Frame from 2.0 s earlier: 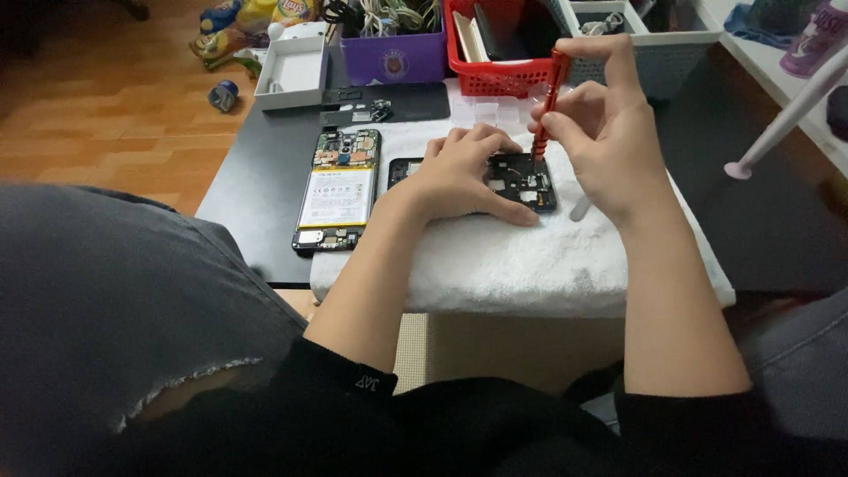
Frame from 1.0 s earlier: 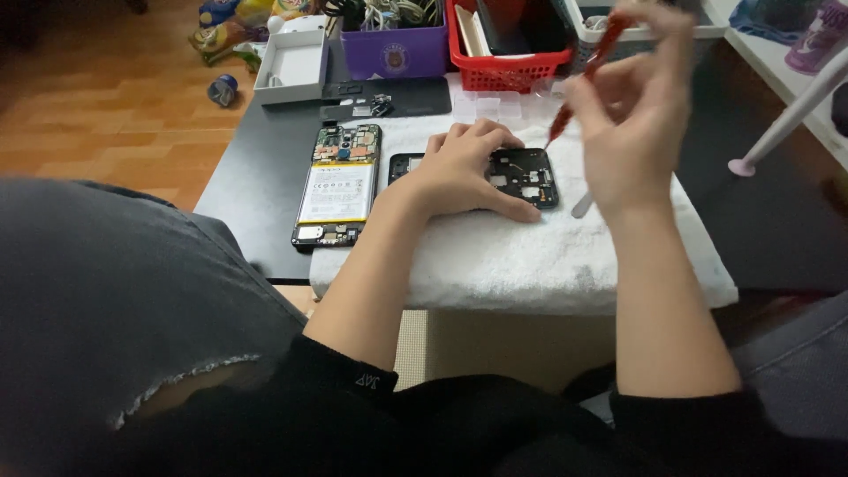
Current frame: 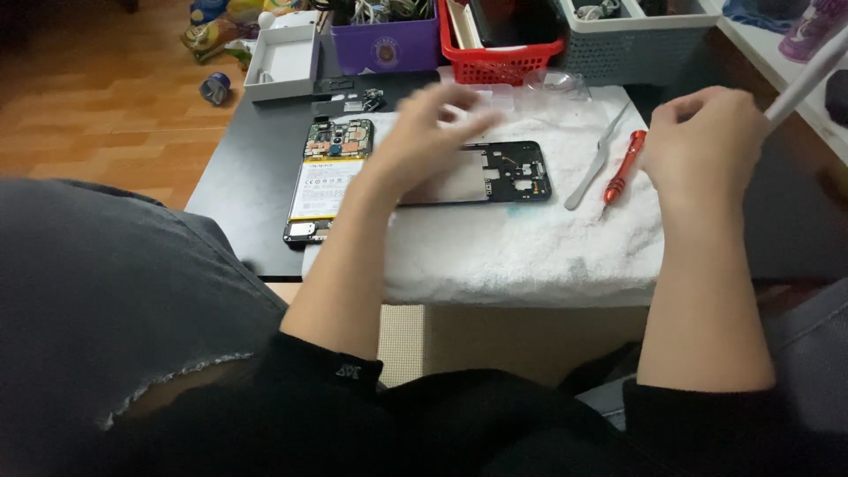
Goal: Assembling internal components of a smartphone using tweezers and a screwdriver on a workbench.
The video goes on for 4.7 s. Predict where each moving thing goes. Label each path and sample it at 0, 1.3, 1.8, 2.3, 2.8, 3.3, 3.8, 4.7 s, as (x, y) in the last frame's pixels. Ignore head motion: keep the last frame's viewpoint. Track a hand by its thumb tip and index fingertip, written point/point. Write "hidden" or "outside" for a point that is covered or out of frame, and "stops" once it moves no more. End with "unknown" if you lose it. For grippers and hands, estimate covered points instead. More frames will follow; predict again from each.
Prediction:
small black phone module: (374, 98) (391, 98) (534, 90) (538, 114) (556, 107) (555, 111) (549, 111) (543, 117)
left hand: (501, 131)/(489, 109) (368, 119)/(376, 109) (513, 112)/(506, 116) (529, 131)/(496, 142) (564, 127)/(553, 108) (545, 122)/(562, 106) (543, 103)/(546, 110) (536, 109)/(541, 128)
right hand: (663, 113)/(667, 114) (636, 91)/(614, 137) (565, 77)/(542, 82) (540, 103)/(531, 111) (557, 90)/(548, 98) (554, 100)/(549, 107) (547, 101)/(544, 101) (537, 115)/(542, 111)

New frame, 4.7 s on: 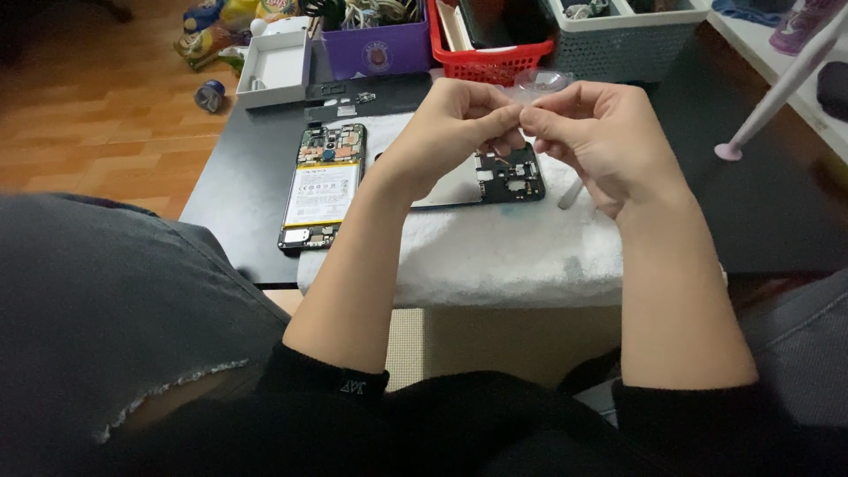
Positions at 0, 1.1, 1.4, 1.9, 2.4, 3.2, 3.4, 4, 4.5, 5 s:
small black phone module: (522, 119) (521, 118) (521, 111) (533, 110) (527, 99) (520, 88) (524, 92) (529, 101) (527, 95) (533, 80)
left hand: (520, 110)/(526, 129) (519, 106)/(517, 128) (516, 101)/(509, 122) (534, 121)/(533, 125) (522, 100)/(517, 114) (511, 80)/(516, 90) (513, 88)/(527, 93) (522, 100)/(529, 116) (524, 85)/(523, 98) (524, 87)/(532, 93)
right hand: (522, 115)/(527, 112) (521, 113)/(521, 107) (533, 110)/(519, 101) (531, 101)/(537, 111) (545, 92)/(522, 96) (517, 102)/(515, 80) (525, 107)/(533, 86) (538, 87)/(533, 101) (540, 81)/(539, 91) (518, 89)/(521, 73)

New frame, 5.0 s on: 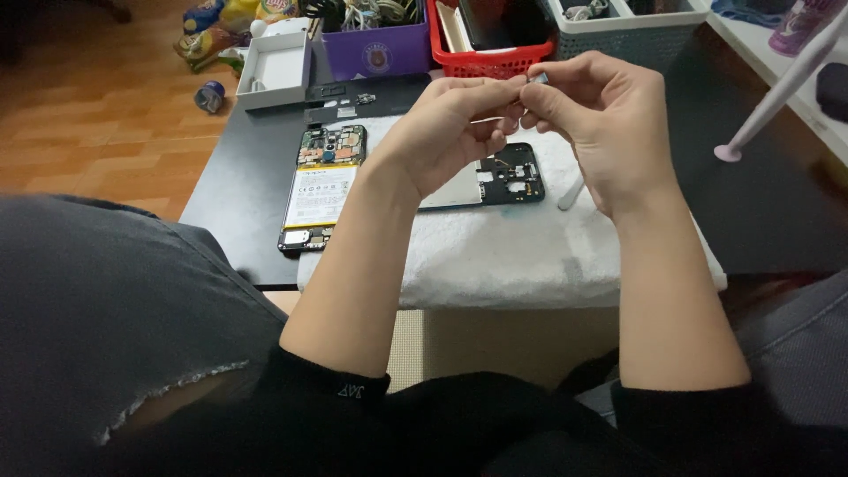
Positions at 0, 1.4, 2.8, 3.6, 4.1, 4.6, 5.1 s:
small black phone module: (535, 81) (528, 106) (559, 73) (549, 157) (552, 166) (546, 168) (544, 168)
left hand: (527, 88)/(534, 94) (529, 86)/(519, 119) (513, 75)/(530, 95) (522, 203)/(493, 126) (509, 218)/(491, 144) stops
right hand: (521, 90)/(524, 74) (533, 100)/(526, 91) (568, 82)/(550, 70) (559, 149)/(556, 149) (563, 165)/(561, 169) (551, 167)/(553, 166) (545, 170)/(550, 163)

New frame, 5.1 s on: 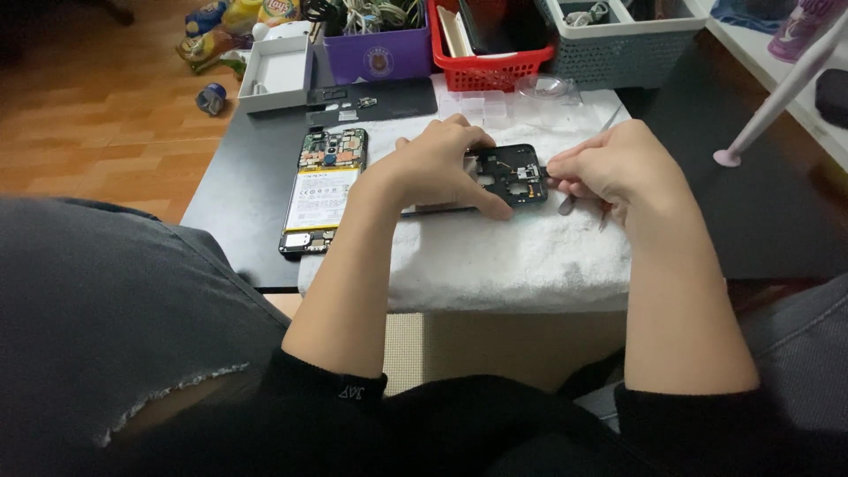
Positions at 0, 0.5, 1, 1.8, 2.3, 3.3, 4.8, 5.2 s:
left hand: (506, 220)/(492, 147) (504, 220)/(491, 146) (503, 223)/(491, 145) (506, 221)/(493, 147) (500, 216)/(485, 143) (512, 204)/(484, 129) (374, 112)/(377, 90) (379, 113)/(380, 106)
right hand: (544, 174)/(549, 168) (544, 174)/(546, 169) (537, 173)/(539, 168) (569, 148)/(545, 176) (578, 135)/(554, 164) (622, 137)/(629, 142) (598, 132)/(613, 148) (596, 131)/(608, 149)

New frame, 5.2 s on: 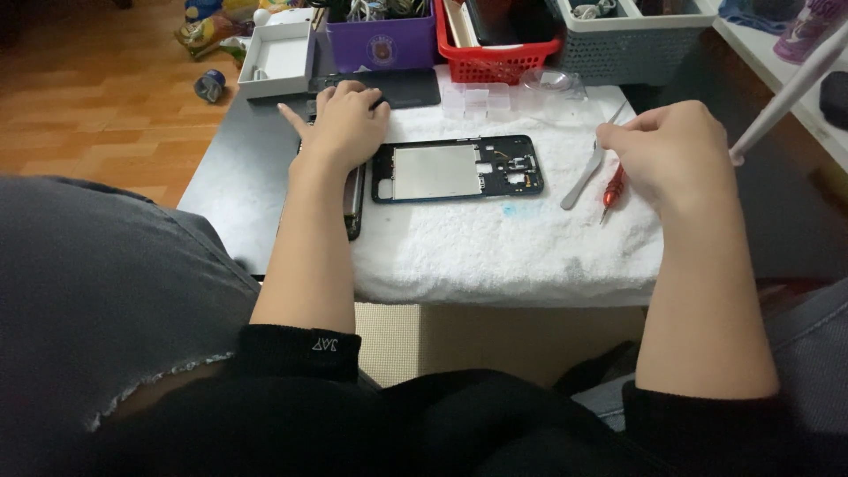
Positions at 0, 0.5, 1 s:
left hand: (382, 103)/(383, 97) (377, 103)/(379, 100) (364, 99)/(376, 98)

